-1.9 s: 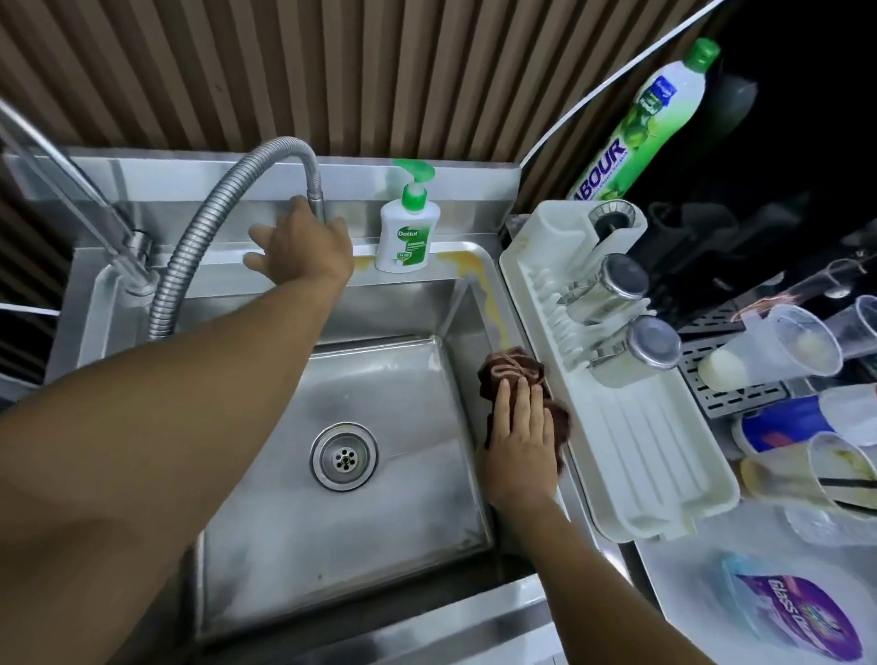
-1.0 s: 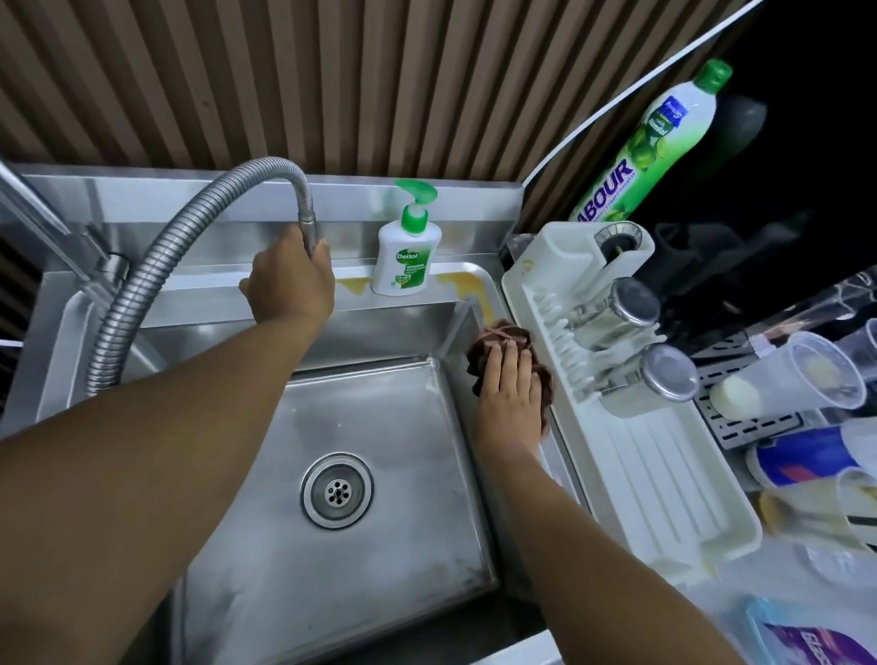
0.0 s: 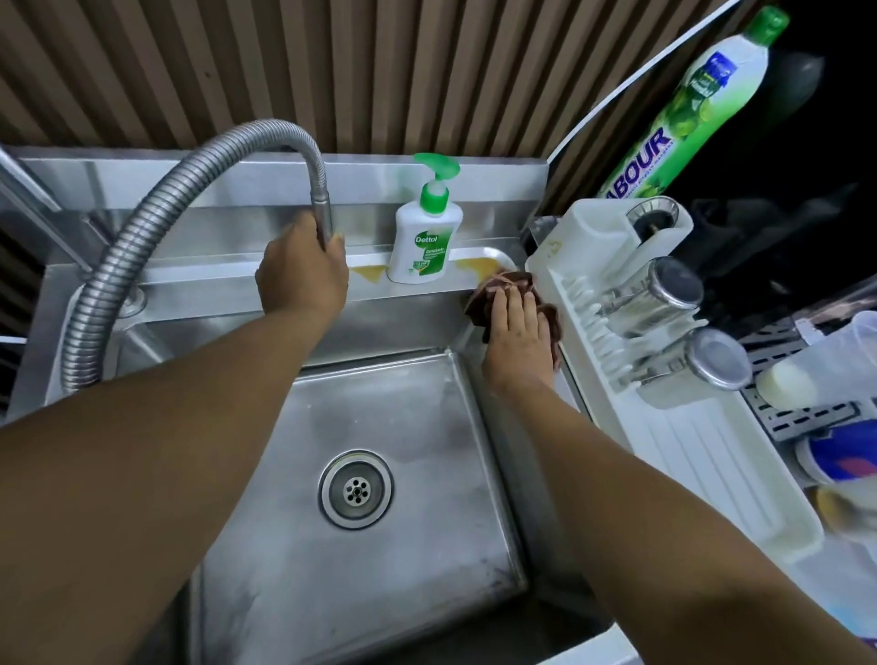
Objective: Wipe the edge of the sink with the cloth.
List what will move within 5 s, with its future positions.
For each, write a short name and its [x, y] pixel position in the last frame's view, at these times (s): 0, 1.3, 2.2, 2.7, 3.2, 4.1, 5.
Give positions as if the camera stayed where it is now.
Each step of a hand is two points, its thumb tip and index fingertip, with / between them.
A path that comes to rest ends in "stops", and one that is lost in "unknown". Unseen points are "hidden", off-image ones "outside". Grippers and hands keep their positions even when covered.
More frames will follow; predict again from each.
brown cloth: [510, 306] [528, 364] [556, 409] [571, 417] [627, 553] [493, 347] [500, 374]
right hand: [489, 338]/[507, 294] [533, 408]/[526, 389] [548, 455]/[547, 409] [540, 444]/[536, 412] [589, 610]/[602, 521] [495, 383]/[486, 361] [524, 442]/[503, 403]

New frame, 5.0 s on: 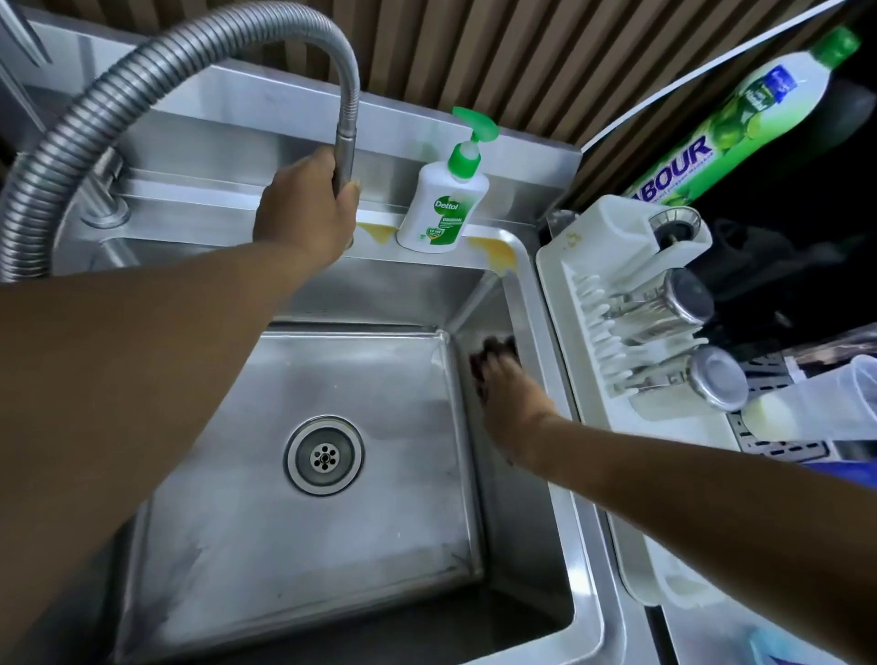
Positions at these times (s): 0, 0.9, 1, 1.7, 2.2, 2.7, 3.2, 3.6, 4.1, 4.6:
brown cloth: [492, 361] [499, 340] [516, 328] [508, 284] [500, 267] [506, 271] [407, 112] [437, 123] [469, 136] [512, 154]
white Dettol soap bottle with green pump: [443, 203] [443, 203] [443, 203] [443, 203] [443, 203] [422, 197] [312, 235] [294, 217] [310, 241] [291, 238]
left hand: [353, 175]/[339, 181] [351, 171]/[335, 183] [350, 172]/[335, 185] [352, 176]/[336, 195] [462, 213]/[424, 148] [454, 199]/[426, 173] [341, 253]/[322, 216] [334, 227]/[295, 205] [348, 250]/[329, 201] [317, 261]/[320, 196]
right hand: [505, 433]/[490, 390] [520, 374]/[509, 329] [527, 359]/[529, 310] [512, 321]/[516, 289] [484, 327]/[501, 286] [497, 318]/[505, 290] [402, 172]/[412, 85] unknown

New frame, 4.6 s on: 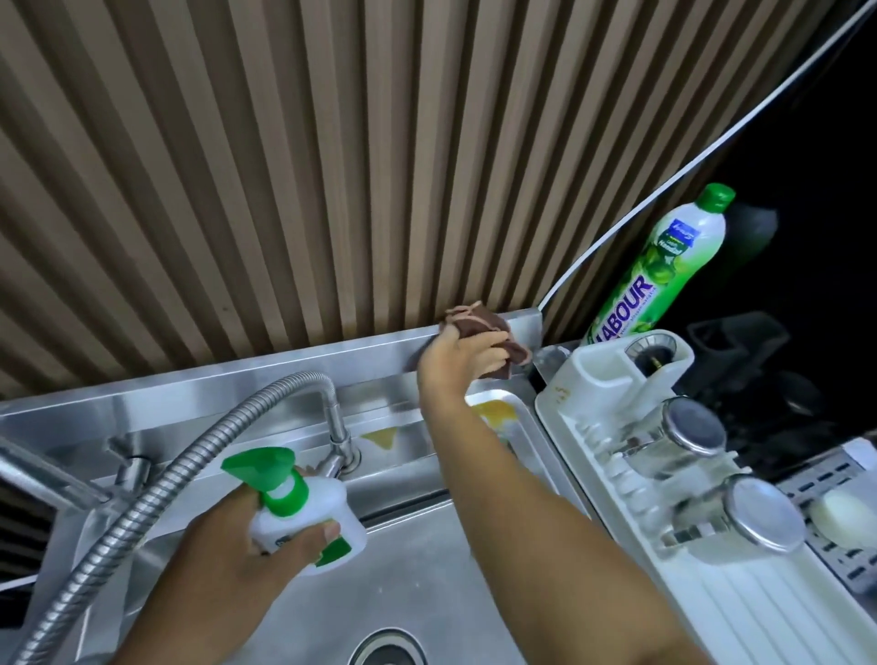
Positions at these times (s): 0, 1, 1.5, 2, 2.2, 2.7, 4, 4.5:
brown cloth: [484, 335] [507, 352] [393, 433] [406, 431] [433, 421] [428, 431] [502, 386] [520, 445]
white Dettol soap bottle with green pump: [306, 518] [304, 525] [301, 528] [305, 525] [323, 514] [328, 504] [330, 512] [327, 512]
left hand: [333, 539]/[323, 485] [328, 538]/[310, 505] [324, 534]/[304, 506] [331, 534]/[311, 504] [345, 521]/[327, 492] [351, 510]/[333, 481] [355, 520]/[335, 492] [352, 521]/[334, 492]
right hand: [454, 333]/[507, 343] [481, 347]/[518, 346] [386, 481]/[360, 442] [372, 441]/[384, 409] [409, 439]/[428, 392] [396, 451]/[430, 411] [470, 391]/[518, 377] [506, 475]/[535, 451]

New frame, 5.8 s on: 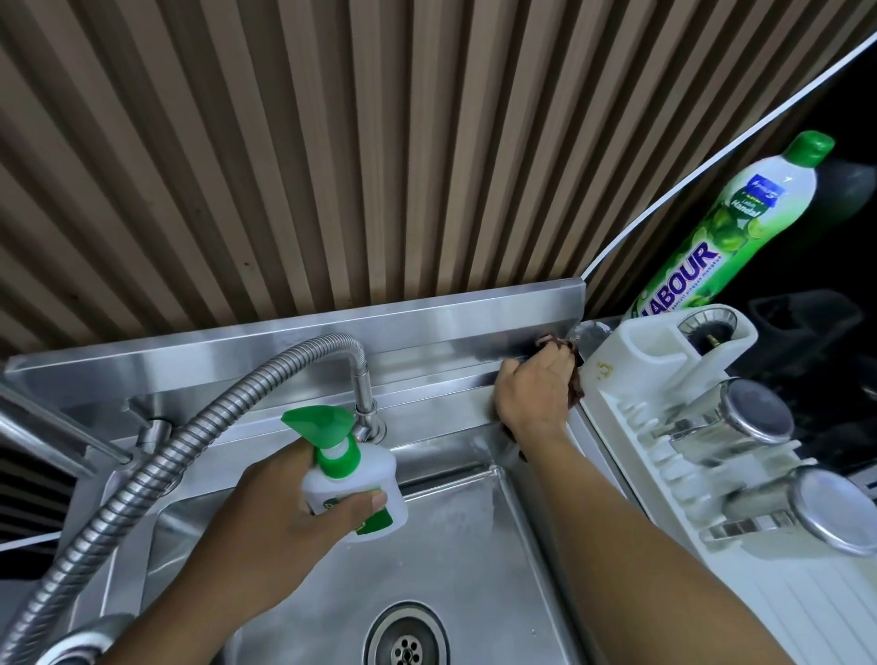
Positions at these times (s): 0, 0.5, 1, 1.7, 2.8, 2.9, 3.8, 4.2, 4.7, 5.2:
brown cloth: [555, 363] [551, 382] [524, 405] [546, 361] [449, 403] [428, 410] [486, 391] [533, 374] [495, 415] [422, 455]
left hand: [378, 498]/[359, 467] [381, 496]/[362, 463] [381, 498]/[363, 463] [382, 503]/[361, 466] [374, 490]/[357, 455] [374, 493]/[359, 441] [374, 495]/[357, 461] [375, 495]/[358, 461] [371, 500]/[356, 454] [365, 499]/[351, 454]
right hand: [518, 363]/[539, 353] [526, 369]/[533, 366] [438, 444]/[503, 383] [526, 363]/[552, 347] [407, 416]/[416, 383] [397, 434]/[392, 400] [455, 400]/[468, 373] [494, 370]/[507, 366] [459, 404]/[506, 396] [483, 431]/[426, 411]

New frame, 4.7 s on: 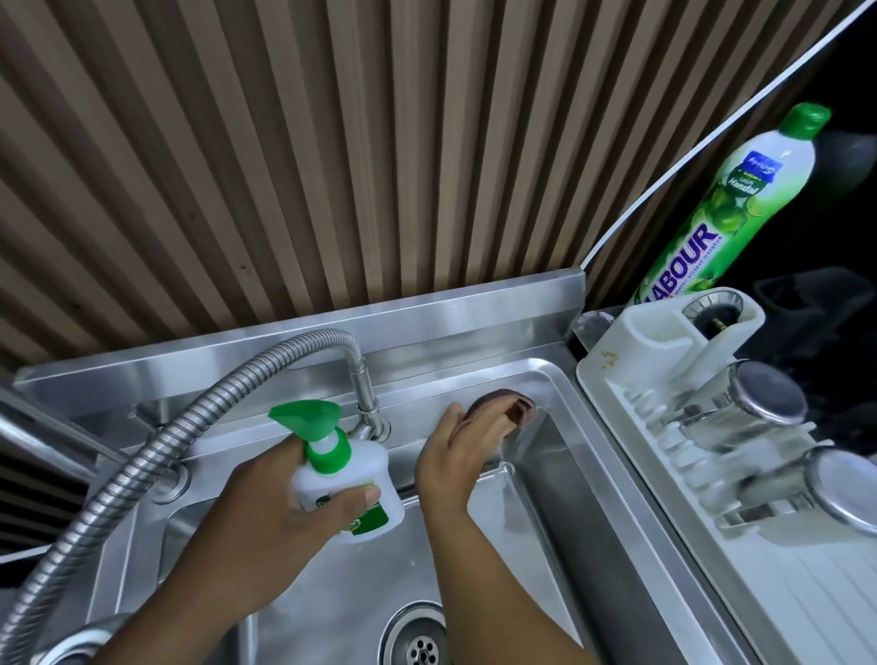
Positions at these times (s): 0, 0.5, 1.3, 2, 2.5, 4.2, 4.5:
brown cloth: [499, 409] [429, 453] [493, 435] [460, 439] [533, 363] hidden [560, 407]
left hand: [373, 495]/[357, 449] [368, 494]/[353, 450] [369, 496]/[353, 442] [369, 493]/[350, 464] [378, 498]/[359, 457] [379, 510]/[365, 471] [385, 510]/[368, 471]
right hand: [462, 399]/[510, 389] [489, 425]/[431, 409] [553, 373]/[502, 380] [463, 393]/[465, 396] [505, 382]/[540, 370] unknown

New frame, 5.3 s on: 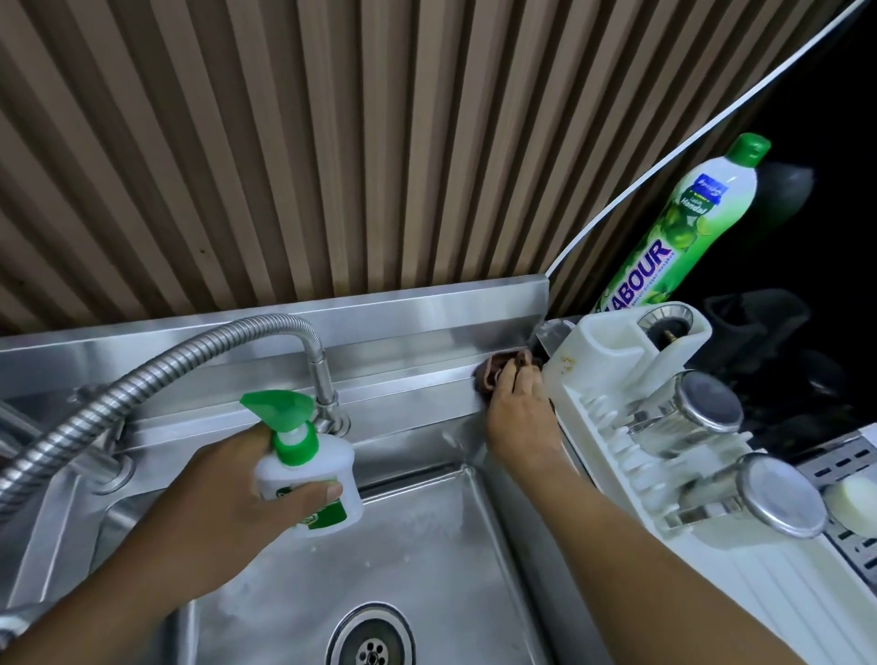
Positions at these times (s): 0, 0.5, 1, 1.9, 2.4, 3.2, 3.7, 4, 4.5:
brown cloth: [503, 372] [493, 375] [378, 399] [385, 403] [492, 391] [511, 430] [507, 381] [510, 423] [512, 438]
white Dettol soap bottle with green pump: [307, 477] [296, 473] [302, 477] [328, 472] [368, 428] [412, 371] stops
left hand: [340, 487]/[320, 441] [336, 482]/[316, 427] [335, 491]/[317, 453] [368, 480]/[348, 437] [396, 428]/[369, 418] [441, 382]/[409, 344] [423, 409]/[370, 359] [476, 464]/[476, 454] [533, 464]/[539, 448]
right hand: [511, 398]/[522, 354] [492, 418]/[503, 388] [358, 430]/[342, 395] [386, 426]/[356, 389] [487, 435]/[496, 387] [505, 497]/[519, 435] [487, 402]/[505, 353] [536, 391]/[521, 393] [543, 427]/[522, 410]

